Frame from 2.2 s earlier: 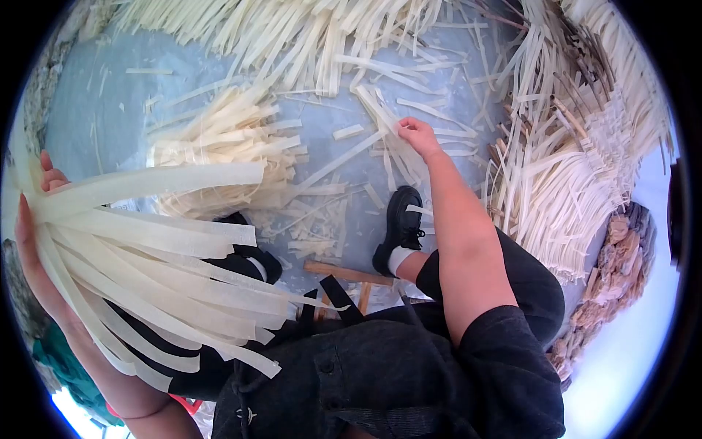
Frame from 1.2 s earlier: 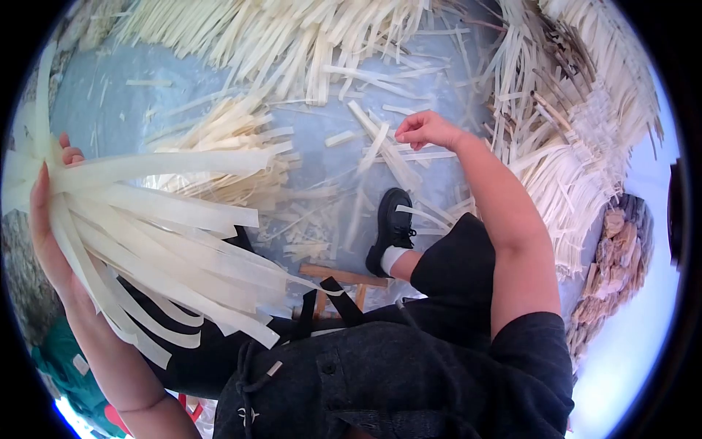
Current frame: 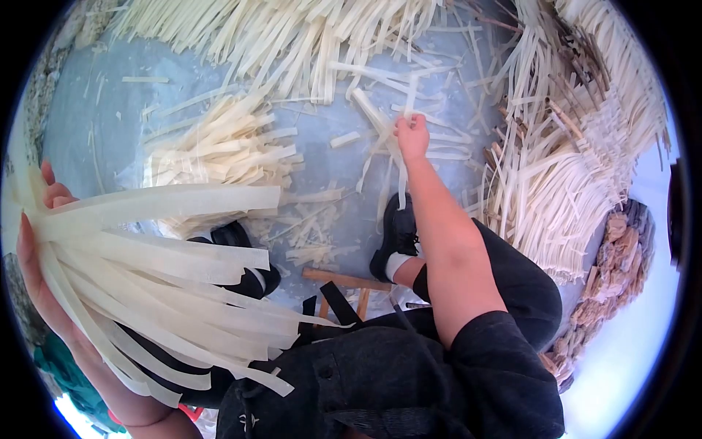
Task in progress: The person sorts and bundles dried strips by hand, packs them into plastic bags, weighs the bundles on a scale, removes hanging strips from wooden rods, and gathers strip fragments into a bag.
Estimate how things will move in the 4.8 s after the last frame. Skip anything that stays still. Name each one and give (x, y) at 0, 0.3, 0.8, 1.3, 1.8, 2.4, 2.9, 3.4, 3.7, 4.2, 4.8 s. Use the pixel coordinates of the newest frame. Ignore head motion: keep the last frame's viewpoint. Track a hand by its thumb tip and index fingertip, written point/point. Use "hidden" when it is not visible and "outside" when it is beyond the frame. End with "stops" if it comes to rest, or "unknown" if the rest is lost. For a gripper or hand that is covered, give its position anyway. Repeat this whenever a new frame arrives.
large bunch of pale dried strips: (126, 258) (129, 256) (125, 248) (125, 254) (121, 249) (124, 249) (115, 255) (130, 259) (137, 253) (132, 248) (129, 239)
small bunch of pale dried strips: (395, 137) (383, 116) (379, 116) (417, 104) (463, 85) (448, 89) (518, 103) (428, 185) (433, 151) (418, 89) (432, 111)
left hand: (29, 223)/(51, 164) (30, 222)/(52, 164) (33, 214)/(53, 159) (31, 222)/(51, 168) (35, 217)/(55, 164) (35, 213)/(56, 162) (34, 222)/(50, 169) (40, 225)/(56, 170) (45, 211)/(65, 155) (43, 207)/(64, 151) (39, 200)/(60, 156)
right hand: (396, 117)/(403, 124) (383, 100)/(387, 92) (373, 113)/(384, 115) (448, 70)/(440, 68) (465, 17)/(458, 23) (442, 13)/(435, 19) (538, 24)/(522, 23) (426, 197)/(430, 194) (426, 167)/(430, 161) (411, 41)/(413, 43) (415, 89)/(416, 91)

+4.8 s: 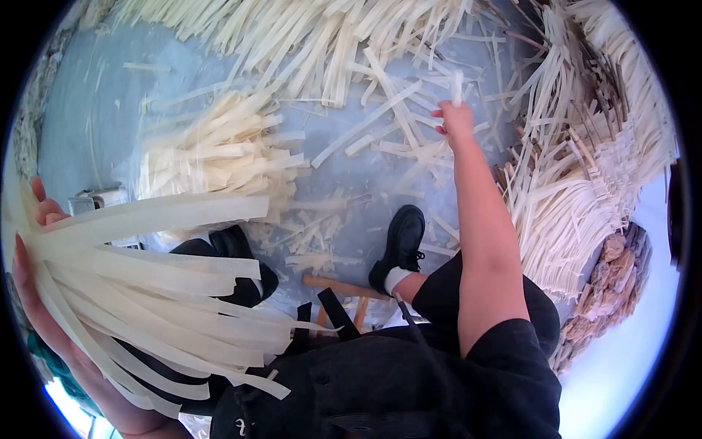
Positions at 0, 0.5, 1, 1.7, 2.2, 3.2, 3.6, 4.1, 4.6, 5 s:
large bunch of pale dried strips: (123, 274) (121, 291) (118, 271) (132, 287) (137, 267) (109, 326) (227, 431) outside outside (230, 422)
small bunch of pale dried strips: (450, 126) (323, 142) (385, 84) (506, 133) (478, 105) (405, 227) stops
left hand: (23, 245)/(42, 180) (23, 259)/(38, 189) (23, 242)/(37, 176) (26, 256)/(37, 183) (30, 227)/(50, 161) (49, 298)/(62, 252) outside/(219, 411) outside/(342, 427) outside unknown
right hand: (435, 102)/(435, 103) (333, 138)/(323, 128) (382, 85)/(385, 76) (492, 85)/(493, 85) (473, 108)/(478, 102) (318, 66)/(331, 40) unknown

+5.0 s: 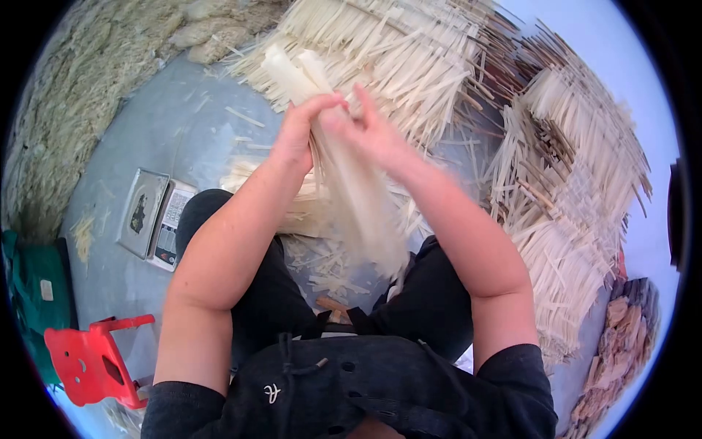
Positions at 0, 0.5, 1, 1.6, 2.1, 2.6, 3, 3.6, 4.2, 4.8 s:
large bunch of pale dried strips: (340, 154) (314, 136) (344, 132) (304, 176) (311, 173) (292, 182) hidden hidden hidden hidden
small bunch of pale dried strips: (409, 214) (409, 214) (409, 214) (409, 214) (409, 214) (409, 214) (409, 214) (409, 214) (400, 197) (420, 208)
clear plastic bag of dried strips: (296, 200) (296, 200) (296, 200) (267, 184) (267, 174) (274, 184) (268, 183) (276, 187) stops
left hand: (340, 100)/(343, 101) (320, 85)/(301, 80) (264, 125)/(265, 129) (262, 181)/(264, 184) (272, 172)/(272, 171) (269, 179)/(268, 179) (233, 165)/(233, 164) (211, 157)/(206, 166) (240, 167)/(241, 158) (249, 177)/(252, 171)
right hand: (324, 123)/(360, 83) (315, 174)/(332, 103) (339, 146)/(341, 112) (321, 191)/(315, 170) (300, 180)/(286, 160) (335, 152)/(346, 143) (333, 154)/(342, 151) (341, 145)/(347, 153) (398, 199)/(423, 202) (418, 216)/(427, 215)

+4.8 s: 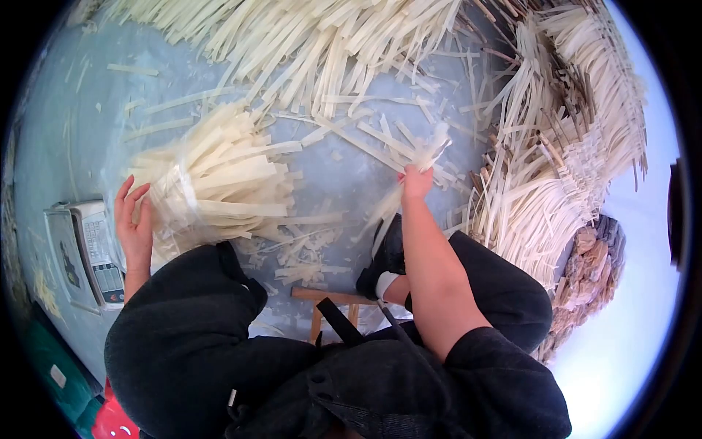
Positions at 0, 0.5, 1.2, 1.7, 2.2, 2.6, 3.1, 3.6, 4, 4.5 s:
small bunch of pale dried strips: (415, 170) (392, 142) (400, 143) hidden outside outside outside hidden hidden hidden
left hand: (145, 201)/(145, 188) (144, 203)/(146, 189) (113, 192)/(115, 174) (473, 384)/(411, 258) (351, 275)/(356, 258) (402, 317)/(390, 278) (414, 343)/(415, 297) (158, 181)/(195, 202) (114, 337)/(149, 319) (200, 383)/(219, 293)
right hand: (406, 166)/(416, 162) (397, 157)/(405, 134) (397, 164)/(406, 148) (368, 325)/(357, 260) (516, 329)/(493, 215) (596, 169)/(557, 87) (447, 276)/(410, 184) (294, 350)/(265, 229) (268, 364)/(197, 397) (268, 335)/(236, 307)

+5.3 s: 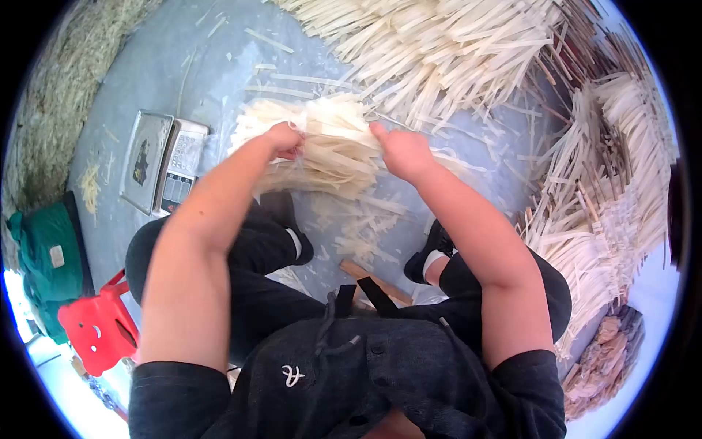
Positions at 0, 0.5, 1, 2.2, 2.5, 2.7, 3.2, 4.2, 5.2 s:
small bunch of pale dried strips: (378, 148) (365, 132) (321, 134) hidden hidden hidden hidden hidden hidden
clear plastic bag of dried strips: (305, 148) (303, 136) (284, 132) (290, 140) (294, 140) (297, 142) (301, 165) (292, 157) (277, 139)
left hand: (302, 145)/(303, 140) (301, 141)/(298, 137) (300, 140)/(295, 138) (217, 124)/(216, 117) (226, 120)/(223, 114) (223, 104)/(226, 109) (226, 146)/(234, 138) (210, 129)/(223, 134) (289, 150)/(278, 150)
right hand: (390, 151)/(380, 131) (365, 133)/(351, 120) (344, 138)/(330, 125) (367, 105)/(376, 106) (358, 115)/(369, 111) (377, 92)/(385, 99) (362, 92)/(360, 96) (364, 107)/(354, 118) (349, 141)/(342, 146)

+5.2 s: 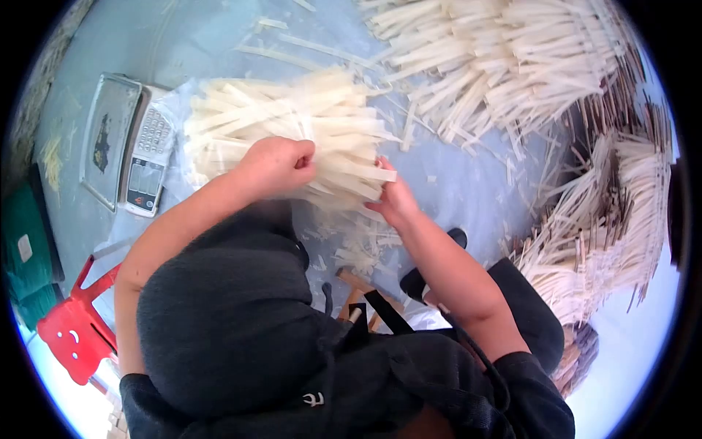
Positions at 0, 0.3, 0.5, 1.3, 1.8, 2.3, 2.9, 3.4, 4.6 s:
clear plastic bag of dried strips: (283, 134) (277, 135) (260, 141) (296, 126) (315, 128) (304, 127) (209, 92) (97, 134) (119, 128)
digital weighing scale: (126, 143) (126, 143) (126, 143) (126, 143) (119, 142) (113, 154) stops
left hand: (308, 166)/(291, 162) (321, 176)/(309, 172) (295, 185)/(296, 186) (248, 172)/(256, 173) (142, 119)/(131, 105) (192, 127)/(183, 104) (267, 199)/(300, 173) (118, 157)/(132, 137) (224, 90)/(231, 96)
right hand: (383, 157)/(368, 156) (394, 156)/(380, 156) (430, 142)/(425, 137) (374, 156)/(381, 160) (391, 159)/(395, 166) (412, 146)/(408, 144) (151, 46)/(119, 2) (66, 187)/(58, 162) (313, 229)/(309, 221)

